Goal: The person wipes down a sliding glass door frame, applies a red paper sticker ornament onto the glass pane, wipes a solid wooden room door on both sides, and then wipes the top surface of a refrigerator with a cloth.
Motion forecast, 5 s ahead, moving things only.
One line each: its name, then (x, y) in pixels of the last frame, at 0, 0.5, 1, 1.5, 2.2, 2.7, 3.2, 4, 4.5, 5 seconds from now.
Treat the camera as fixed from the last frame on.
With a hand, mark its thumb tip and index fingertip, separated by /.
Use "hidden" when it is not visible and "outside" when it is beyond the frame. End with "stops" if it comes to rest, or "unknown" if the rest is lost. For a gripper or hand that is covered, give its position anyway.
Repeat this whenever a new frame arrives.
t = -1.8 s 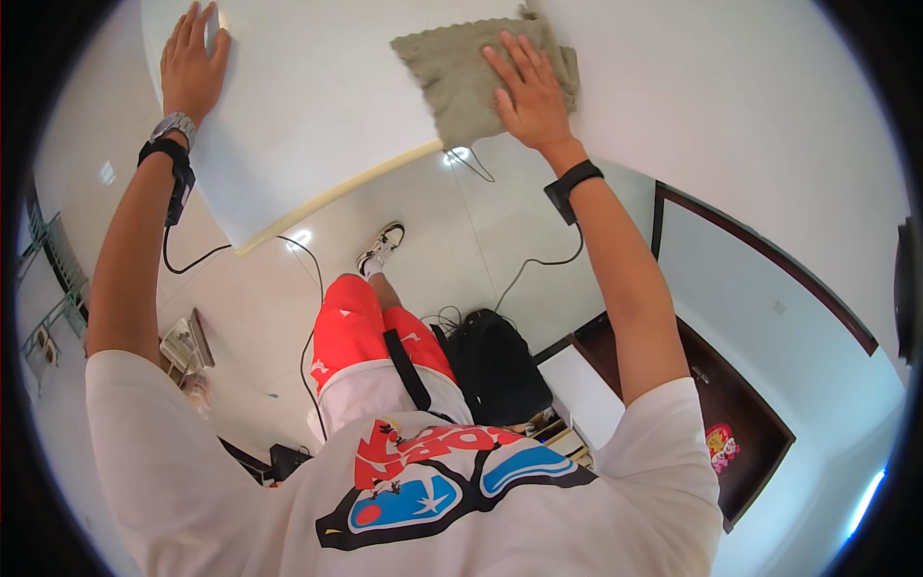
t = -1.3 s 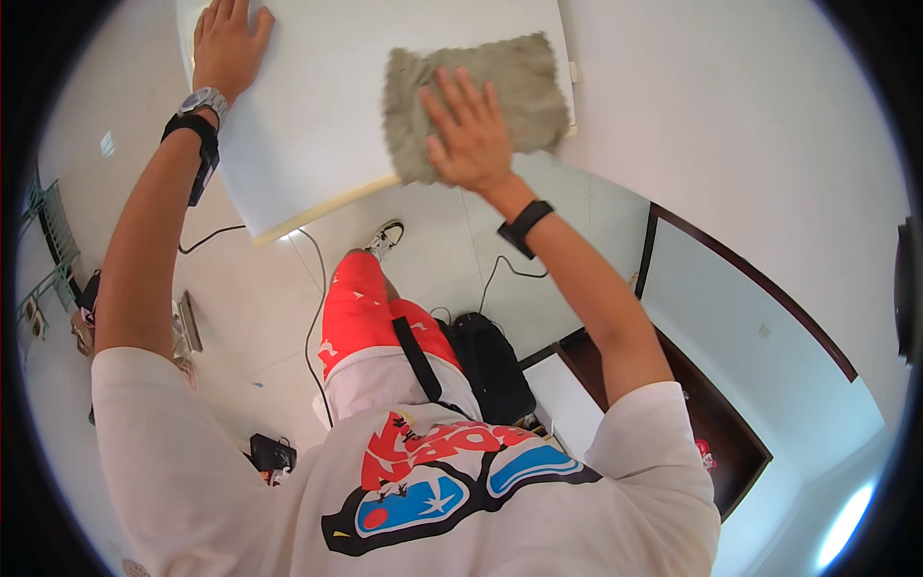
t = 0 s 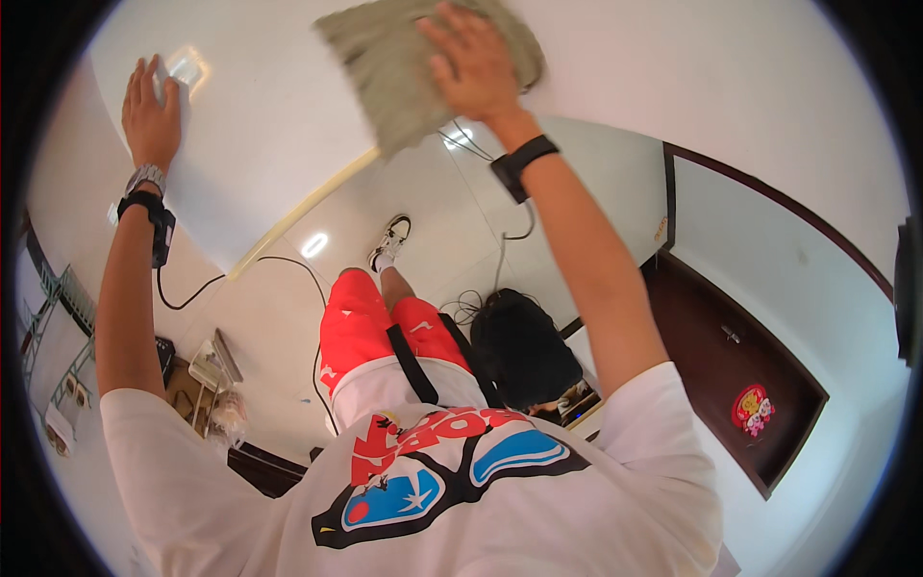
olive-green cleaning cloth: (423, 65) (435, 63) (264, 170) (249, 184) (249, 184) (249, 184) (242, 203) (176, 119) (135, 37) hidden
left hand: (167, 78)/(155, 54) (170, 77)/(156, 52) (173, 70)/(160, 45) (169, 79)/(154, 57) (183, 71)/(165, 52) (214, 86)/(199, 63) (287, 197)/(249, 170) (188, 117)/(148, 126) (139, 37)/(122, 48) unknown
right hand: (423, 62)/(416, 23) (367, 95)/(377, 44) (200, 258)/(189, 204) (322, 97)/(323, 57) (335, 93)/(324, 60) (361, 83)/(349, 50) (361, 82)/(352, 48) (359, 91)/(348, 56) (361, 101)/(350, 66) (333, 102)/(324, 61)

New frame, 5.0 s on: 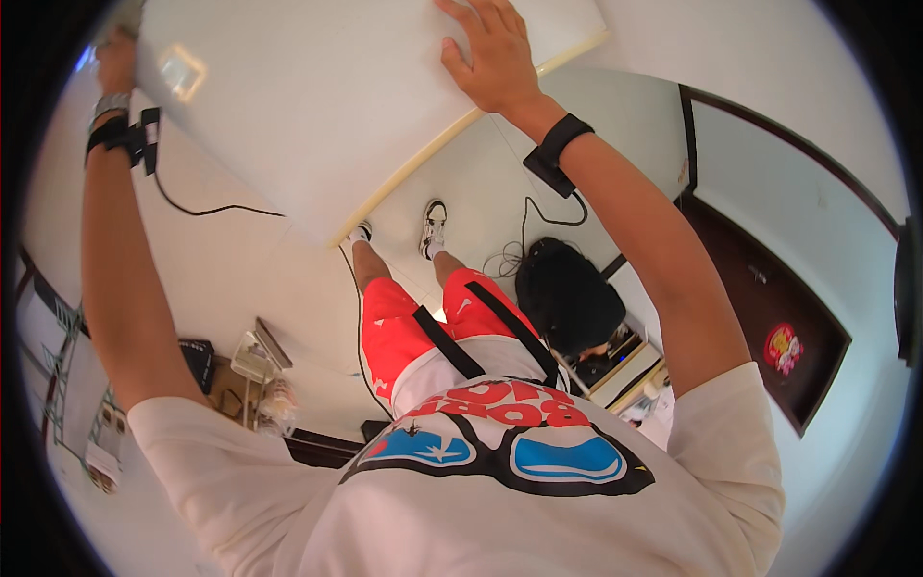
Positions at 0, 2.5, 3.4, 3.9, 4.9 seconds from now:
olive-green cleaning cloth: hidden hidden (280, 114) (288, 128) (283, 186)
right hand: (462, 44)/outside (459, 29)/outside outside (456, 11)/outside (451, 3)/outside

